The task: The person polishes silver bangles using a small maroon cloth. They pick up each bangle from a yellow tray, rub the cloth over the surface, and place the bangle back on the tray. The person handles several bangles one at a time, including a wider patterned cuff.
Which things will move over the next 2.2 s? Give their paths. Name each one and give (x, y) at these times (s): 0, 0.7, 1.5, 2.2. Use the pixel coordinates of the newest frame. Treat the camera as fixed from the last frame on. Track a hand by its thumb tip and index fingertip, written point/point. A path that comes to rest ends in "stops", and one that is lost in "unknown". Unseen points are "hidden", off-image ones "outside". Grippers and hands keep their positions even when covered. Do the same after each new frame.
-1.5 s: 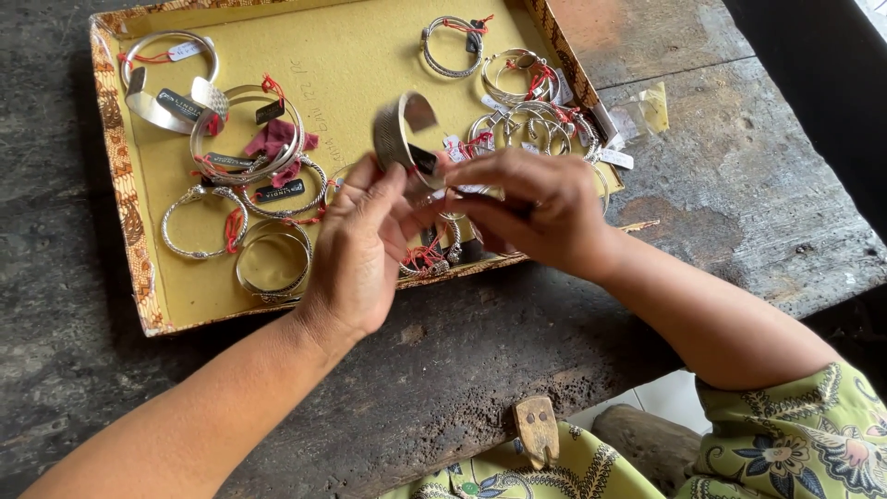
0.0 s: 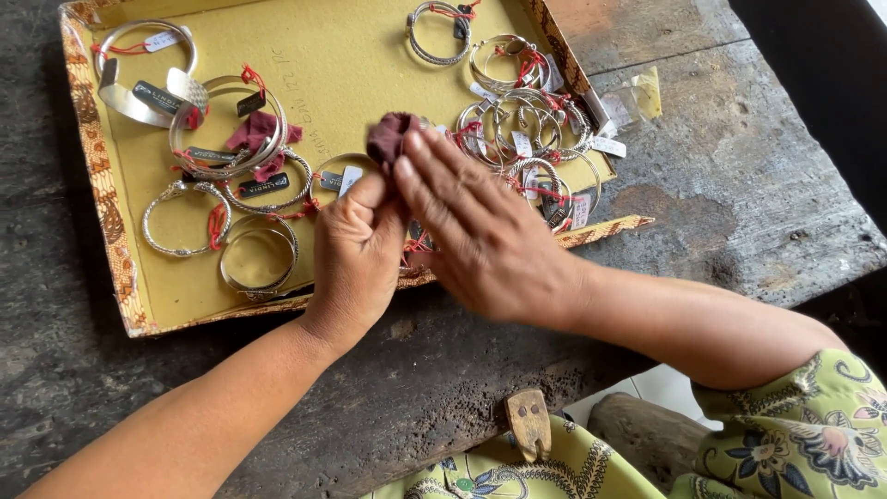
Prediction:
wide patterned silver cuff: hidden (410, 154) (456, 188) hidden
small maroon polishing cloth: (391, 137) (406, 111) (455, 146) hidden
left hand: (413, 186)/(428, 180) (436, 201)/(424, 229) (447, 221)/(443, 222) (428, 209)/(438, 211)
right hand: (404, 255)/(402, 169) (425, 195)/(421, 107) (464, 168)/(413, 117) (449, 203)/(391, 157)

